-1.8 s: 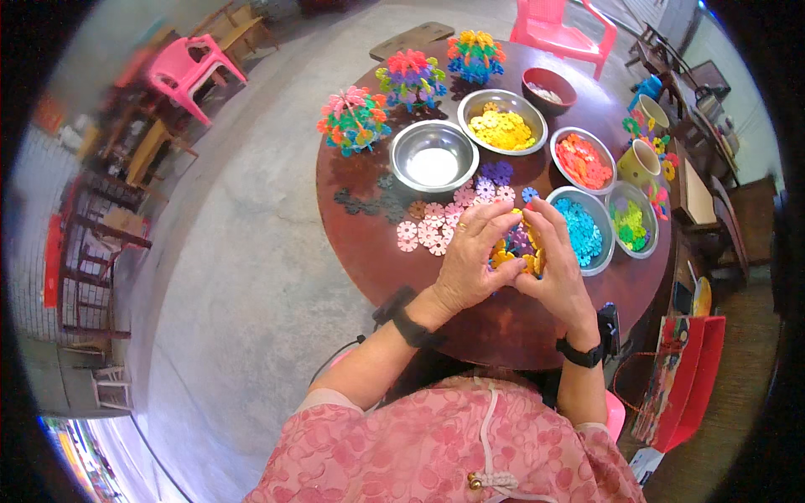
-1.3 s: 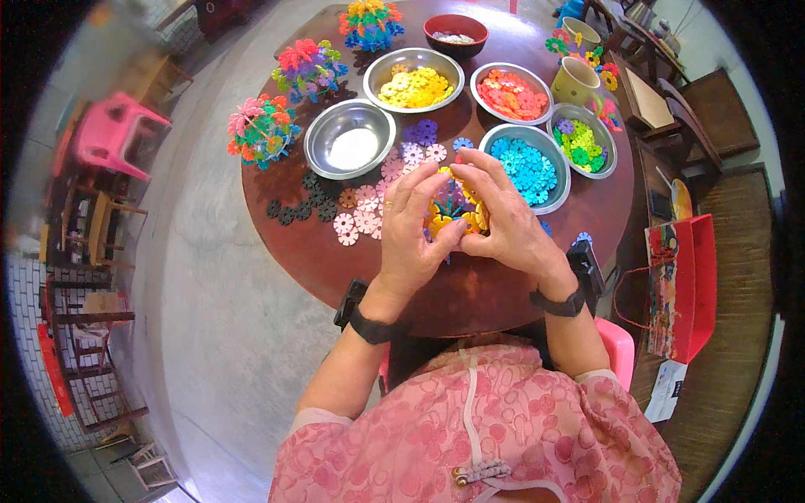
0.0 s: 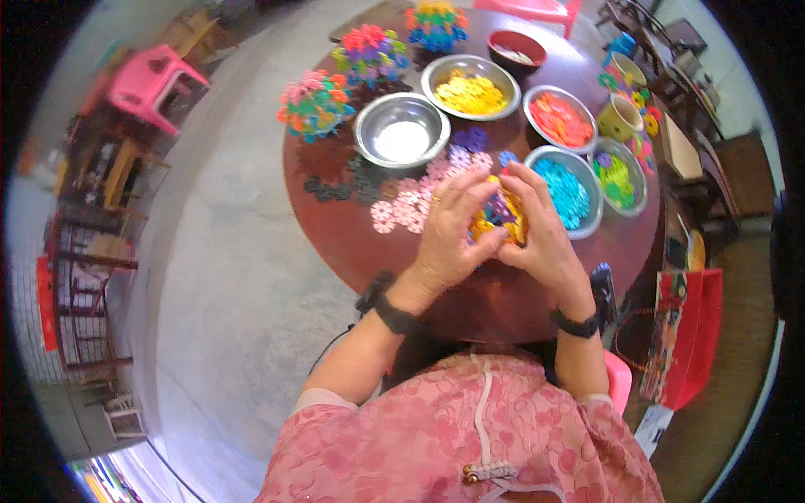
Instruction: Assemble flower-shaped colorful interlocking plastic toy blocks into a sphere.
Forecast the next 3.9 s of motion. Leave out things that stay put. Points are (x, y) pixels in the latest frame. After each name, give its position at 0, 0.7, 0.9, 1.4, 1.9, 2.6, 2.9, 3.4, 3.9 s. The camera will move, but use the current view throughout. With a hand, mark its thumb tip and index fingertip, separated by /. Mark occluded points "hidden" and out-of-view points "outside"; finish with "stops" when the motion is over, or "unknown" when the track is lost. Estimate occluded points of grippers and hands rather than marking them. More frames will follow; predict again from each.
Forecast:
partly built multicolor flower-block sphere: (498, 216) (494, 215) (494, 214) (495, 216) (491, 214) (496, 218) (497, 221) (494, 218) (480, 215)
left hand: (500, 229)/(495, 180) (489, 228)/(488, 182) (489, 227)/(488, 181) (490, 226)/(489, 183) (488, 226)/(488, 182) (486, 227)/(475, 169) (455, 212)/(467, 190) (475, 229)/(474, 208) (452, 197)/(456, 195)

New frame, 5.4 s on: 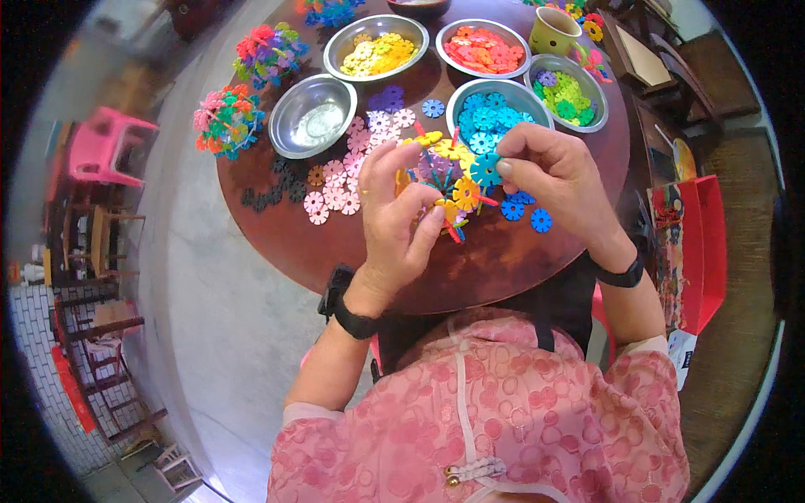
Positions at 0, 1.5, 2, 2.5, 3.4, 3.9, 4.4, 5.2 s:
partly built multicolor flower-block sphere: (440, 182) (413, 186) (407, 185) (394, 189) (387, 195) stops
teal flower-shaped disc: (487, 169) (529, 125) hidden hidden hidden hidden hidden hidden
dark blue flower-shaped disc: (541, 220) (541, 220) (541, 220) (540, 220) (539, 220) (528, 221) (516, 221) (523, 219)
left hand: (440, 205)/(430, 198) (412, 210)/(399, 208) (385, 204)/(386, 198) (362, 201)/(364, 197) (352, 203)/(358, 197) (352, 203)/(359, 200) (360, 207)/(365, 199) (354, 202)/(359, 198)
right hand: (501, 163)/(499, 162) (542, 121)/(537, 109) (549, 172)/(542, 153) (523, 244)/(504, 216) (551, 252)/(538, 223) (509, 264)/(500, 221) (508, 265)/(505, 213) (487, 289)/(482, 236)

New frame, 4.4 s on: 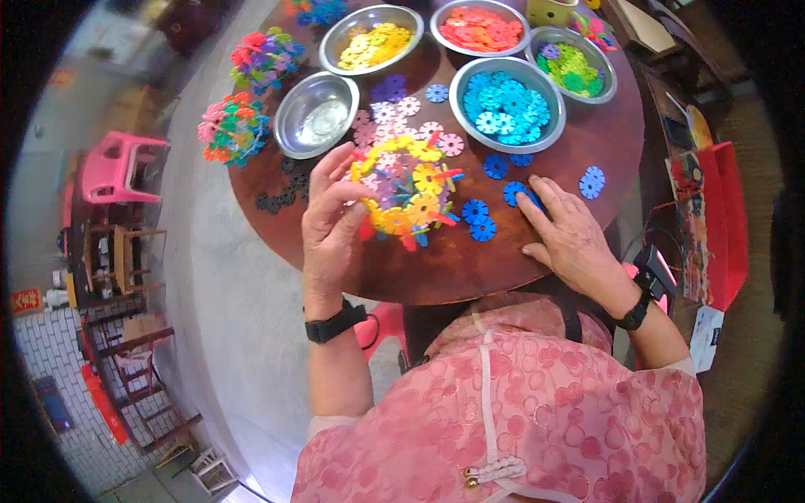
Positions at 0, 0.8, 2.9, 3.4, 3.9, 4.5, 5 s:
dark blue flower-shaped disc: (533, 201) (540, 199) (540, 199) (535, 199) (548, 205) (538, 145) (524, 89)
left hand: (370, 201)/(374, 192) (363, 197)/(368, 192) (365, 194)/(370, 190) (366, 210)/(363, 186) (384, 237)/(356, 215) (373, 231)/(364, 225) (367, 230)/(360, 225)
right hand: (529, 247)/(521, 194) (509, 274)/(499, 220) (548, 272)/(552, 214) (539, 207)/(542, 189) (539, 207)/(553, 189) (524, 130)/(525, 123) (523, 86)/(527, 78)

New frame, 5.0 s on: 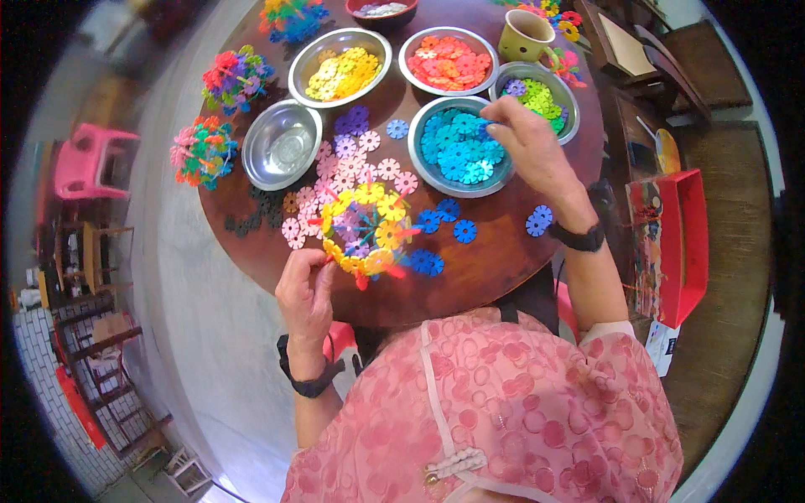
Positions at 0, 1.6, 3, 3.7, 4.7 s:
partly built multicolor flower-block sphere: (365, 231) (380, 223) (385, 224) (387, 228) (390, 234)
dark blue flower-shaped disc: (487, 130) (364, 208) (368, 208) (367, 211) (376, 226)
left hand: (329, 259)/(323, 255) (341, 234)/(333, 228) (343, 224)/(338, 220) (346, 229)/(338, 221) (355, 236)/(346, 230)
right hand: (486, 127)/(491, 118) (370, 207)/(361, 199) (374, 212)/(372, 208) (375, 212)/(373, 205) (383, 223)/(387, 224)

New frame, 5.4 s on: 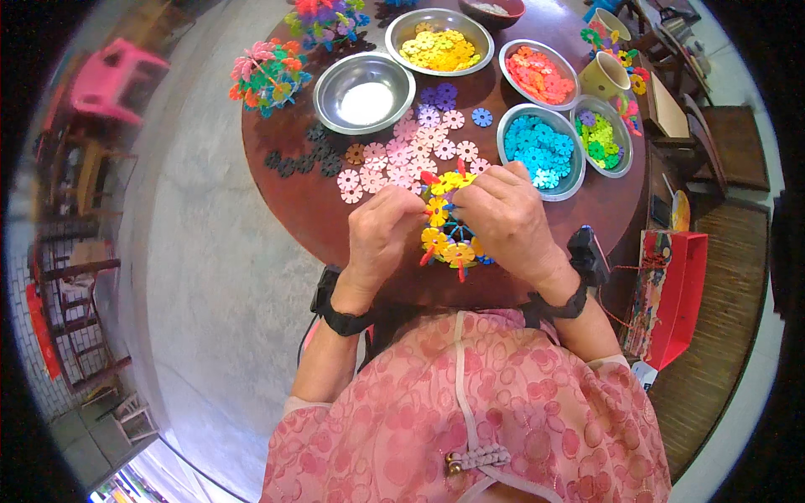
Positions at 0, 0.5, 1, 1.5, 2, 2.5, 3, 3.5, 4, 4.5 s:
partly built multicolor flower-block sphere: (457, 223) (464, 225) (468, 219) (471, 225) (475, 219) (474, 232) stops
dark blue flower-shaped disc: (452, 207) (457, 209) (466, 206) (467, 213) (471, 205) (472, 219) (487, 215) (504, 211) (476, 223) (475, 224)
left hand: (423, 211)/(420, 206) (442, 223)/(440, 196) (431, 218)/(426, 210) (431, 222)/(432, 216) (433, 213)/(434, 207) (441, 228)/(440, 213) (456, 231)/(458, 207) (454, 229)/(452, 210) (457, 241)/(449, 212) (449, 235)/(447, 210)
right hand: (463, 208)/(469, 205) (470, 211)/(477, 210) (477, 212)/(476, 201) (475, 215)/(479, 208) (479, 209)/(484, 204) (486, 226)/(488, 216) (478, 231)/(476, 222) (517, 204)/(518, 196) (492, 219)/(493, 212) (488, 225)/(491, 215)

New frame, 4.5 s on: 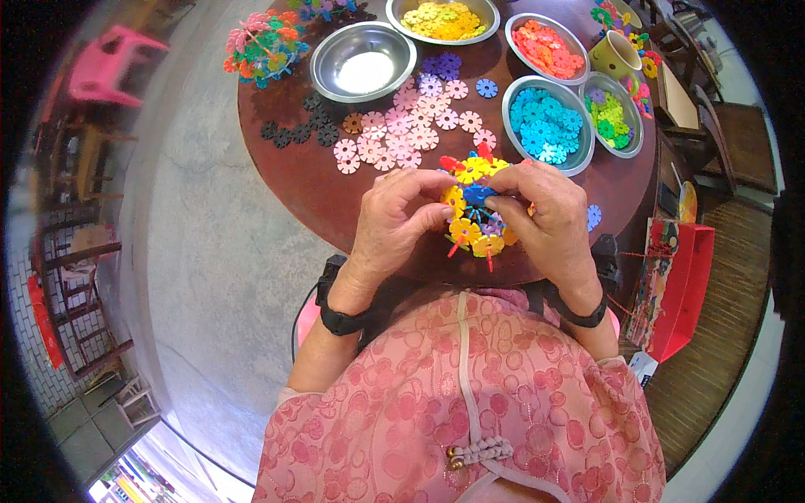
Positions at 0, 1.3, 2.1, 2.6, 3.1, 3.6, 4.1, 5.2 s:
partly built multicolor flower-block sphere: (481, 207) (474, 209) (482, 219) (482, 221) (475, 214) (445, 199) (454, 200) (463, 206)
dark blue flower-shaped disc: (477, 195) (472, 196) (477, 208) (474, 207) (451, 204) (415, 190) (429, 191) (457, 212)
dark blue flower-shaped disc: hidden hidden hidden hidden (532, 203) (532, 203) (545, 197) (450, 182)
left hand: (450, 207)/(448, 181) (435, 210)/(432, 195) (437, 211)/(443, 205) (439, 213)/(446, 207) (420, 211)/(424, 203) (386, 205)/(387, 198) (379, 164)/(391, 148) (419, 185)/(419, 176)
right hand: (491, 197)/(494, 185) (492, 200)/(494, 194) (492, 215)/(496, 204) (489, 212)/(493, 201) (608, 187)/(611, 174) (528, 209)/(535, 190) (544, 201)/(550, 185) (476, 186)/(479, 175)

